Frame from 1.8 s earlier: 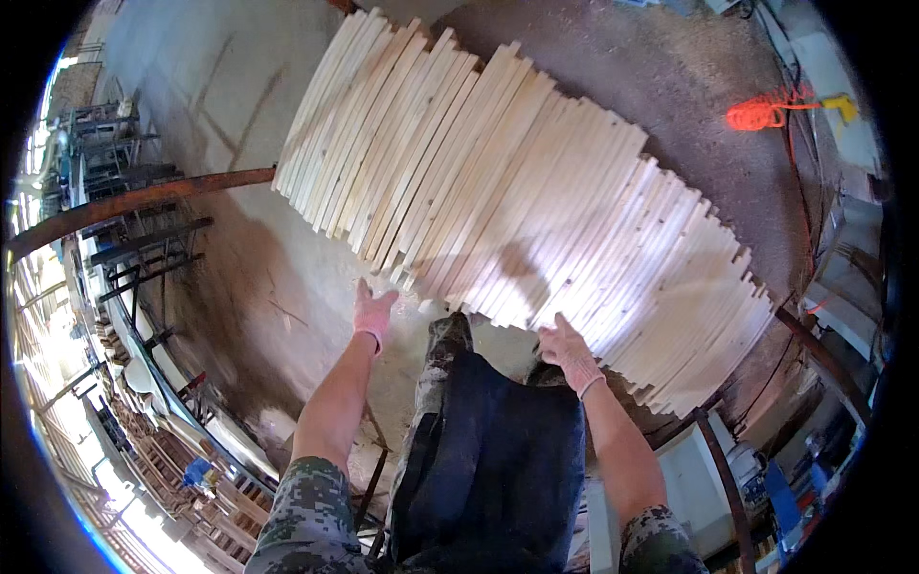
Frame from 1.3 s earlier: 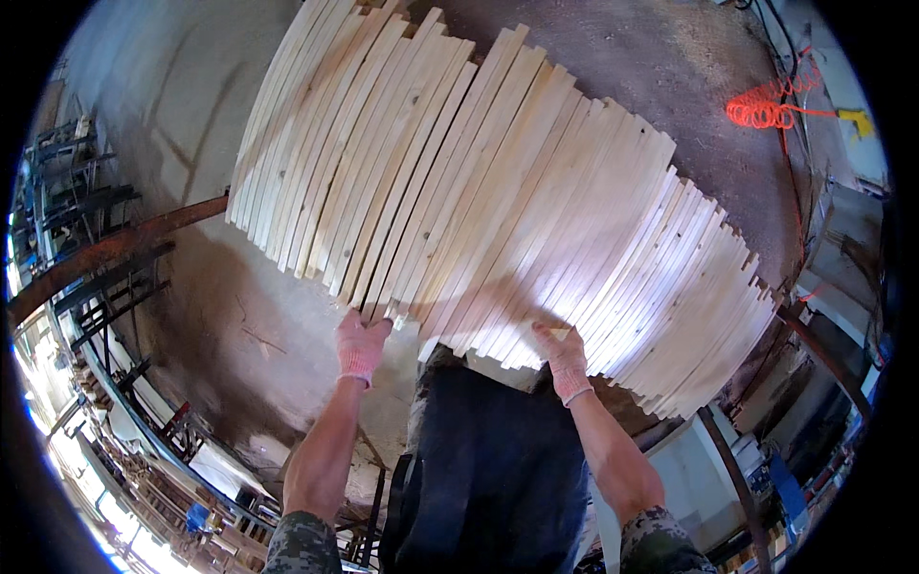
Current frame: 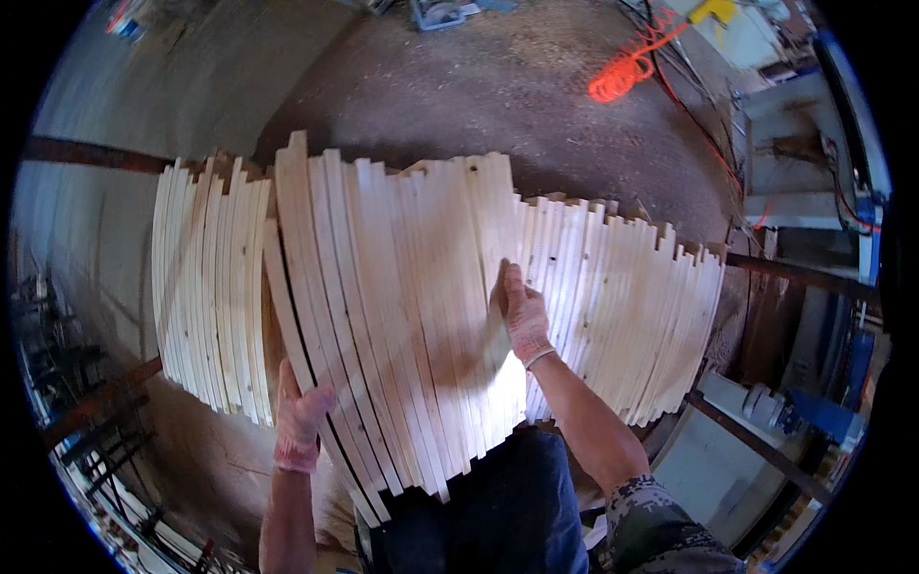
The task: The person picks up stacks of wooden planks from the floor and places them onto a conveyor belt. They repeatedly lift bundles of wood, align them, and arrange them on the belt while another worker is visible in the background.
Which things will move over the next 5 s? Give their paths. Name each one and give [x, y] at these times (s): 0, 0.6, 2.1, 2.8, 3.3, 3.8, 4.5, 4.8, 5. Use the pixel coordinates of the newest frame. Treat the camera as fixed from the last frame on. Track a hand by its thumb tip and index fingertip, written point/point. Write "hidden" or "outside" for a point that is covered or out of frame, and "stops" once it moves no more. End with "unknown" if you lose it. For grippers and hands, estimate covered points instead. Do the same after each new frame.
bundle of pale wooden strips: [402, 316] [438, 472] outside [724, 554] [724, 548] [731, 543] stops
left hand: [324, 388]/[314, 355] outside/[283, 563] outside [747, 566]/[763, 548] [747, 549]/[765, 536] [787, 509]/[807, 493] unknown
right hand: [508, 267]/[495, 292] [637, 434]/[588, 436] outside outside outside outside outside outside outside

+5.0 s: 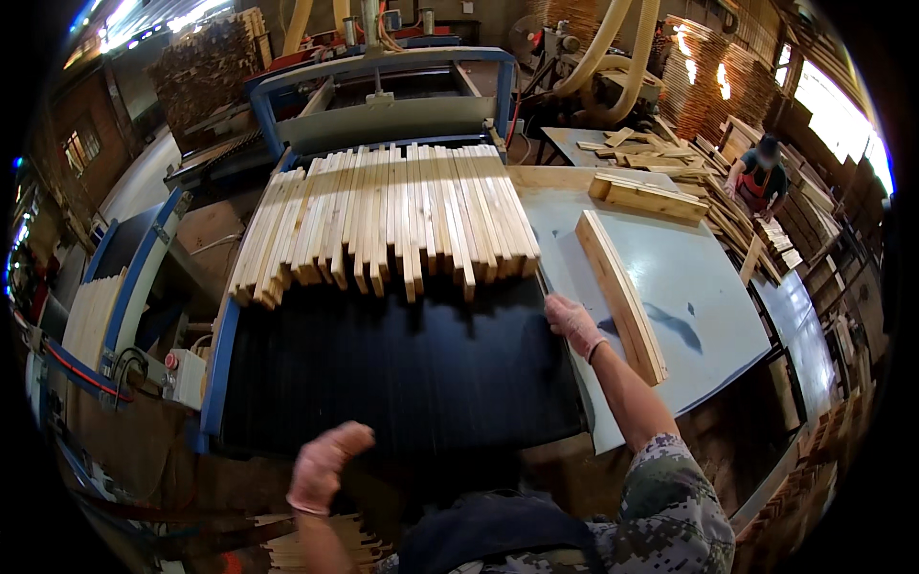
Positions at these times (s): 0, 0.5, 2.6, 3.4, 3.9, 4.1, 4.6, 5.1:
left hand: [334, 446]/[358, 428] [454, 470]/[464, 463] outside outside outside outside outside unknown
right hand: [548, 300]/[542, 295] [561, 370]/[565, 350] [587, 512]/[590, 510] outside outside outside outside outside

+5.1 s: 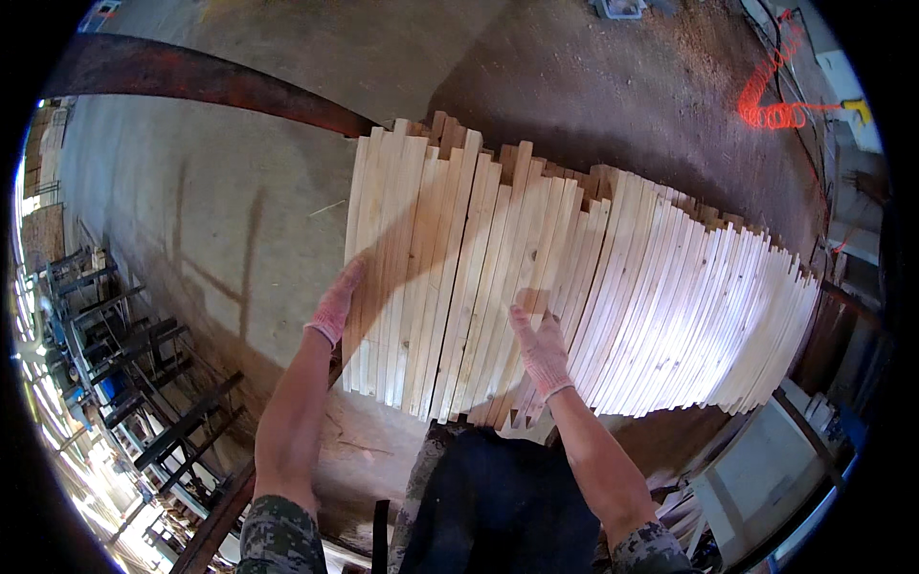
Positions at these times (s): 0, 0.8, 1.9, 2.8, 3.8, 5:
bundle of pale wooden strips: [452, 273] [579, 410] hidden hidden hidden hidden
left hand: [363, 267]/[361, 259] [495, 528]/[412, 472] unknown
right hand: [514, 311]/[537, 301] [637, 351]/[598, 348] outside outside unknown

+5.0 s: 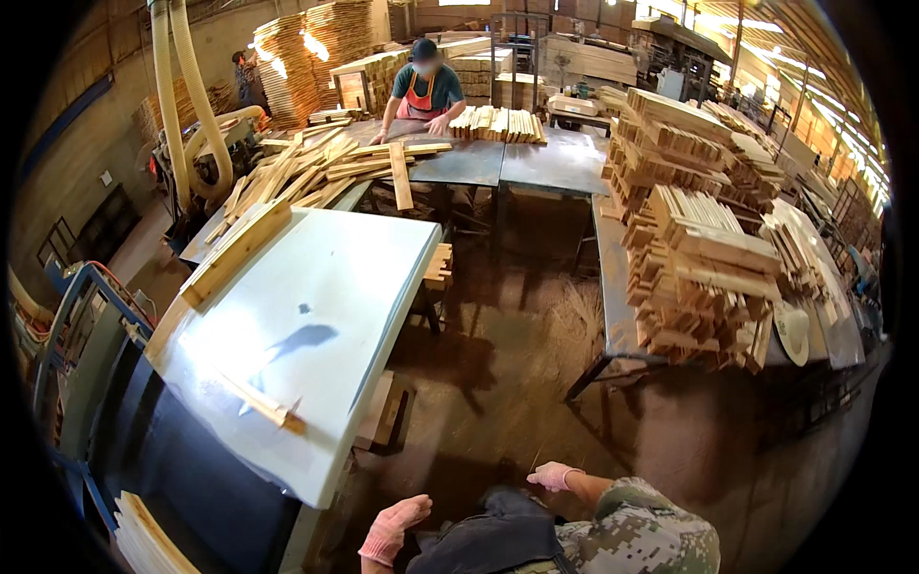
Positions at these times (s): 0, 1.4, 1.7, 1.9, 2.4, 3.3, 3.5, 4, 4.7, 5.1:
wide yellowish plank: hidden [483, 124] [483, 124] [483, 124] [483, 124] [509, 125] [507, 129] [508, 132] [510, 137] [517, 143]
left hand: [415, 503]/[425, 497] [505, 220]/[506, 230] [511, 199]/[509, 208] [514, 189]/[513, 197] [505, 155]/[497, 157] [507, 134]/[497, 128] [481, 145]/[469, 148] [473, 147]/[465, 147] [480, 148]/[476, 146] [488, 152]/[482, 156]
right hand: [531, 479]/[539, 485] [554, 303]/[556, 313] [555, 248]/[558, 257] [541, 217]/[546, 227] [547, 162]/[558, 168] [538, 141]/[542, 145] [536, 146]/[541, 144] [531, 141]/[534, 144] [532, 138]/[536, 141] [541, 156]/[549, 158]

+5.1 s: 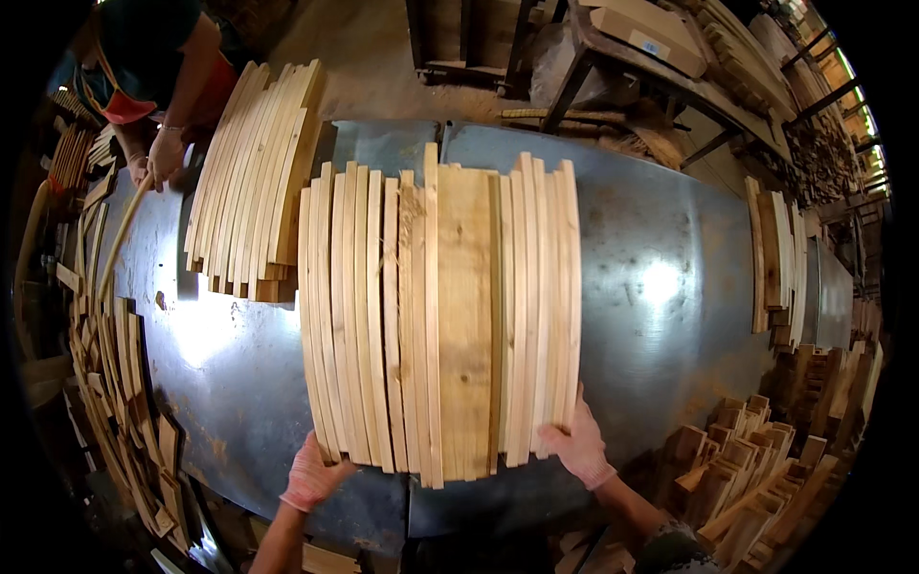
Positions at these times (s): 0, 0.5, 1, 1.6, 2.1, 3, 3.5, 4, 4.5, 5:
bundle of mixed wooden strips: [438, 319] [444, 330] [477, 415] [450, 534] outside outside outside outside outside outside
wide yellowish plank: [467, 323] [472, 337] [503, 425] [490, 561] outside outside outside outside outside hidden
left hand: [356, 458]/[343, 431] [314, 318]/[326, 300] [360, 418]/[368, 394] [365, 546]/[364, 521] outside unknown
right hand: [542, 423]/[569, 377] [593, 313]/[586, 293] [597, 417]/[589, 406] [592, 536]/[560, 507] outside outside outside outside unknown

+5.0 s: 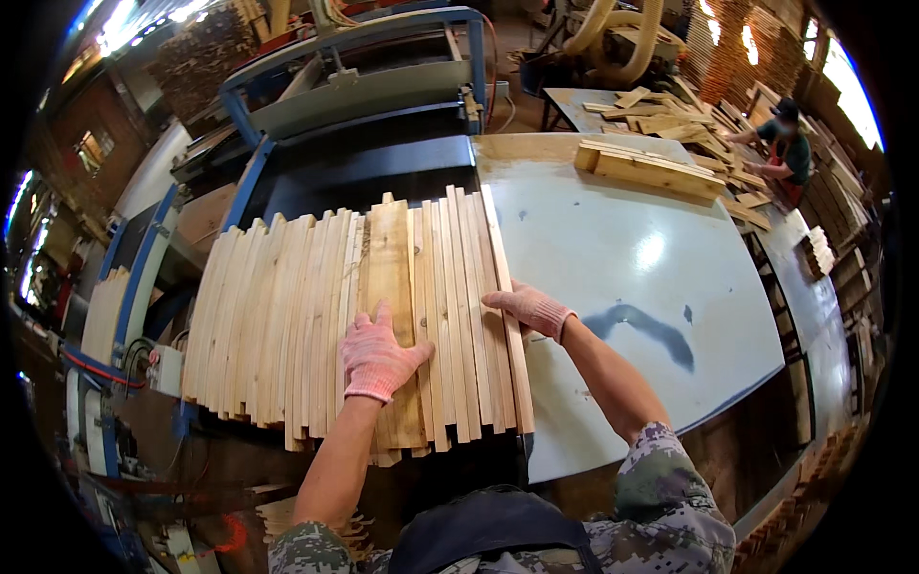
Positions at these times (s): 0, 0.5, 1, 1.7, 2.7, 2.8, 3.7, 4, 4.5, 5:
bundle of mixed wooden strips: [424, 323] [401, 155] [401, 155] [401, 155] [401, 155] [401, 155] [401, 155] [401, 155] hidden hidden
wide yellowish plank: [392, 319] [471, 322] [536, 321] [539, 369] [679, 242] [681, 241] [647, 187] [647, 183] [659, 196] [657, 188]
single thin wooden strip: [507, 304] [599, 304] [608, 307] [608, 307] [608, 307] [608, 307] [603, 304] [603, 298] [556, 308] [575, 321]
left hand: [423, 345]/[380, 313] [487, 336]/[445, 298] [555, 346]/[517, 307] [176, 362]/[159, 351] [508, 362]/[503, 330] [576, 363]/[561, 323] [623, 348]/[598, 308] [620, 345]/[598, 305] [570, 358]/[545, 316] [601, 351]/[552, 326]
right hand: [484, 300]/[489, 289] [585, 304]/[587, 304] [567, 312]/[560, 289] [550, 379]/[541, 369] [698, 264]/[693, 249] [694, 250]/[687, 238] [663, 193]/[656, 153] [667, 177]/[657, 154] [660, 183]/[654, 166] [664, 200]/[660, 161]

